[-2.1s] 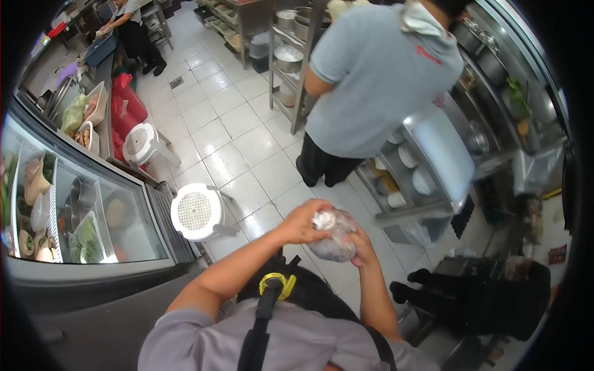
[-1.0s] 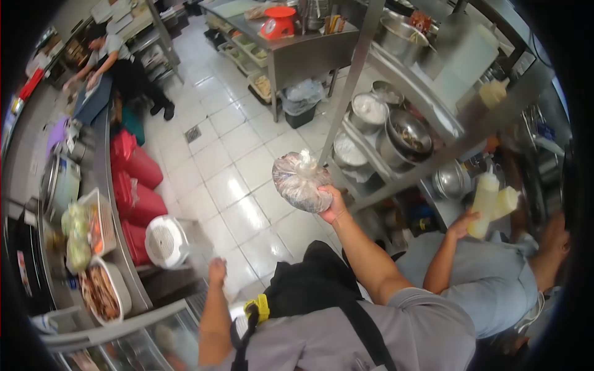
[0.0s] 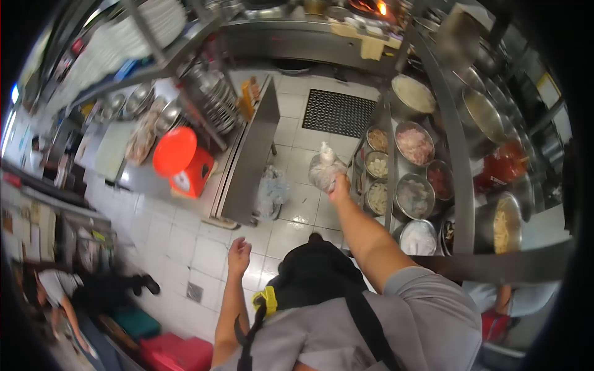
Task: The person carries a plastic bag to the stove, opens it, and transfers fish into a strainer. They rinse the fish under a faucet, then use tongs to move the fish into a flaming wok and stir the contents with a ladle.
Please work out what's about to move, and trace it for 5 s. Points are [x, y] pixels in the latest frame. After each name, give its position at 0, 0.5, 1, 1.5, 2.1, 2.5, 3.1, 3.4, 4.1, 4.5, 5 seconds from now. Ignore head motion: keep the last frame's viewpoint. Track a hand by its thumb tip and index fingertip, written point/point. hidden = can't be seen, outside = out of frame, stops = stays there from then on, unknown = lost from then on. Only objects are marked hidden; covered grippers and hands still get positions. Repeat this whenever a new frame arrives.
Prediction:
clear plastic bag: [327, 171] [334, 119] [331, 51] [337, 18] [301, 5] [303, 11] stops
left hand: [249, 246]/[244, 239] [301, 117]/[298, 112] [318, 37]/[314, 28] [333, 9]/[331, 3] [300, 0]/outside [301, 5]/[298, 1] outside outside outside outside outside
right hand: [335, 172]/[336, 169] [342, 113]/[343, 114] [339, 42]/[336, 41] [342, 11]/[336, 10] [368, 14]/[364, 17] [385, 25]/[380, 26] [383, 24]/[381, 25] [386, 22]/[384, 23] [412, 70]/[412, 70] [405, 68]/[403, 68] [403, 67]/[402, 67]

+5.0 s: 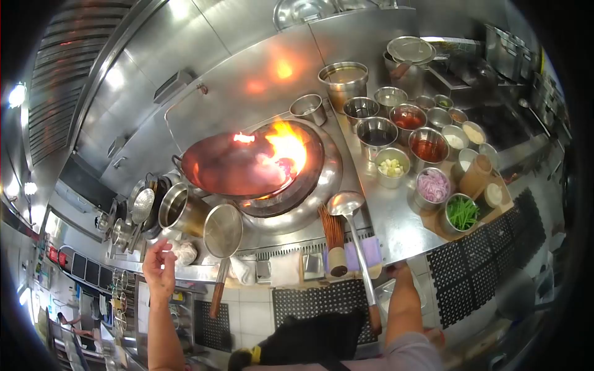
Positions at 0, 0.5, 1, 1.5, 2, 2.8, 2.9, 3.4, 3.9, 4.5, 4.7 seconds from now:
long metal tongs: hidden [396, 297] [435, 336] [147, 242] [156, 218] [194, 264] [194, 263] [189, 261] [200, 264] [240, 265] [231, 264]
large black wok: [234, 167] [234, 167] [234, 167] [234, 167] [238, 166] [248, 178] [249, 176] [247, 173] [210, 170] [247, 167] [236, 171]
long steel ladle with wooden grip: [358, 250] [358, 250] [358, 250] [358, 250] [358, 250] [358, 249] [360, 248] [309, 206] [269, 199] [284, 185] [280, 188]
left hand: [168, 255]/[162, 241] [204, 270]/[206, 262] [247, 344]/[257, 338] [146, 241]/[158, 243] [152, 204]/[162, 212] [195, 261]/[203, 268] [195, 260]/[203, 267] [188, 253]/[195, 261] [204, 275]/[208, 278] [247, 267]/[248, 277] [239, 271]/[243, 280]
right hand: [391, 250]/[387, 253] [398, 314]/[390, 322] outside/[384, 369] [191, 313]/[195, 293] [265, 329]/[274, 315] [359, 303]/[378, 292] [358, 304]/[375, 296] [310, 275]/[319, 279] [275, 238]/[284, 248] [291, 214]/[306, 225] [289, 214]/[303, 226]

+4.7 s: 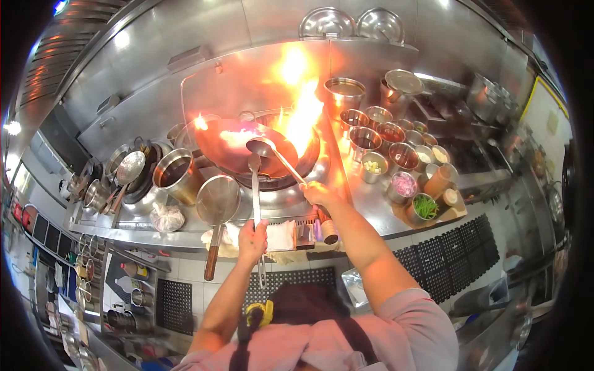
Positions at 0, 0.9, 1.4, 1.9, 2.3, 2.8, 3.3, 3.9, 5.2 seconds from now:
clear plastic bag: [167, 218] [167, 218] [167, 218] [167, 218] [167, 218] [167, 218] [167, 218] [167, 218] [150, 219]
long metal tongs: [257, 215] [258, 224] [311, 224] [362, 219] [377, 279] hidden hidden hidden hidden
long steel ladle with wooden grip: [287, 166] [332, 180] [347, 216] [346, 230] stops
left hand: [266, 221]/[264, 230] [266, 235]/[264, 240] [316, 219]/[316, 229] [354, 234]/[353, 234] [293, 243]/[292, 236] [242, 251]/[242, 246] [198, 282]/[198, 284] [162, 272]/[164, 272] [117, 243]/[118, 242]
right hand: [302, 184]/[308, 196] [338, 228]/[344, 230] [347, 258]/[353, 259] [359, 265]/[360, 261] [379, 308]/[382, 307] [360, 255]/[360, 254] [382, 250]/[381, 250] [219, 230]/[221, 226] [144, 215]/[151, 209]

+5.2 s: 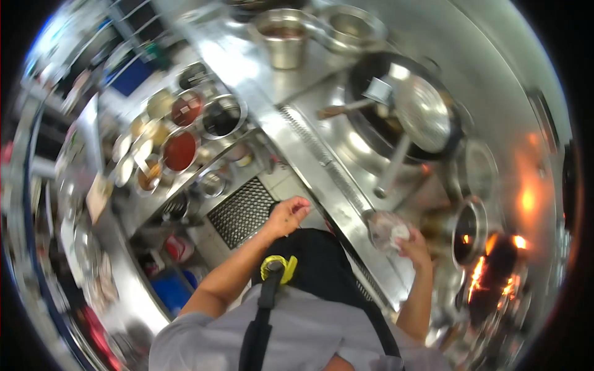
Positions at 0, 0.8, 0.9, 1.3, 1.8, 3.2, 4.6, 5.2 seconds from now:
clear plastic bag: [388, 232] [402, 234] [401, 236] [400, 241] [406, 245] [393, 236] [395, 235] [396, 228]
left hand: [308, 210]/[308, 206] [389, 241]/[399, 238] [391, 244]/[402, 240] [393, 247]/[400, 241] [402, 251]/[418, 240] [404, 226]/[409, 211] [398, 227]/[401, 214] [388, 223]/[393, 210]
right hand: [398, 239]/[403, 229] [390, 249]/[401, 242] [389, 251]/[400, 243] [392, 249]/[395, 247] [420, 244]/[410, 245] [400, 246]/[403, 243] [393, 242]/[394, 240] [391, 234]/[392, 238]

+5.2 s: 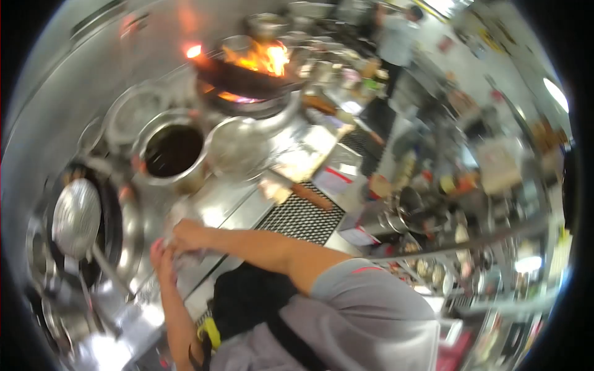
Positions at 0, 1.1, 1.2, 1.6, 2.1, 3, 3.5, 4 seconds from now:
clear plastic bag: [181, 227] [184, 232] [182, 233] [174, 251] [149, 249] [152, 250] [160, 247] [176, 228]
perforated steel strainer: [76, 218] [76, 218] [76, 218] [76, 218] [76, 218] [76, 218] [76, 218] [136, 246]
left hand: [172, 245]/[162, 237] [178, 247]/[166, 240] [175, 248]/[170, 243] [159, 249]/[154, 239] [164, 257]/[138, 246] [169, 273]/[136, 257] [117, 285]/[121, 278] [177, 356]/[173, 333]
right hand: [178, 247]/[185, 240] [188, 250]/[188, 242] [189, 246]/[189, 238] [174, 242]/[177, 242] [127, 229]/[132, 228] [115, 211]/[125, 210] [142, 198]/[149, 197] [173, 160]/[177, 161]

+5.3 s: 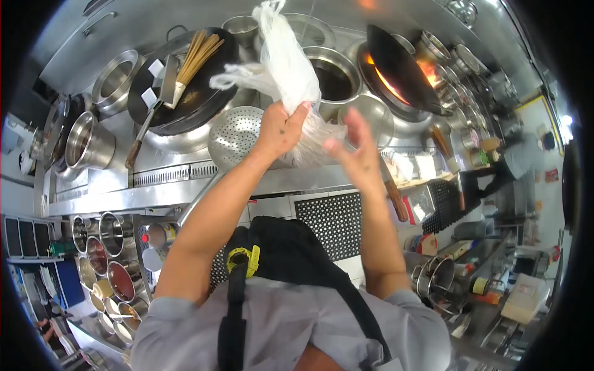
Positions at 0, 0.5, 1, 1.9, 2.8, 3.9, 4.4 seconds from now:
clear plastic bag: [293, 93] [243, 135] [231, 128] [237, 130] [209, 124] [254, 145] [317, 203]
raw reddish fish pieces: hidden [257, 174] [230, 145] [231, 150] [198, 125] hidden [248, 186]
left hand: [308, 106]/[309, 106] [211, 137]/[228, 139] [219, 161]/[226, 161] [209, 183]/[202, 169] [198, 122]/[201, 120] [236, 145]/[241, 133] [291, 203]/[309, 192]
right hand: [330, 133]/[348, 107] [252, 95]/[251, 101] [254, 94]/[257, 96] [239, 131]/[239, 129] [207, 112]/[227, 102] [265, 181]/[270, 172] [310, 229]/[311, 220]

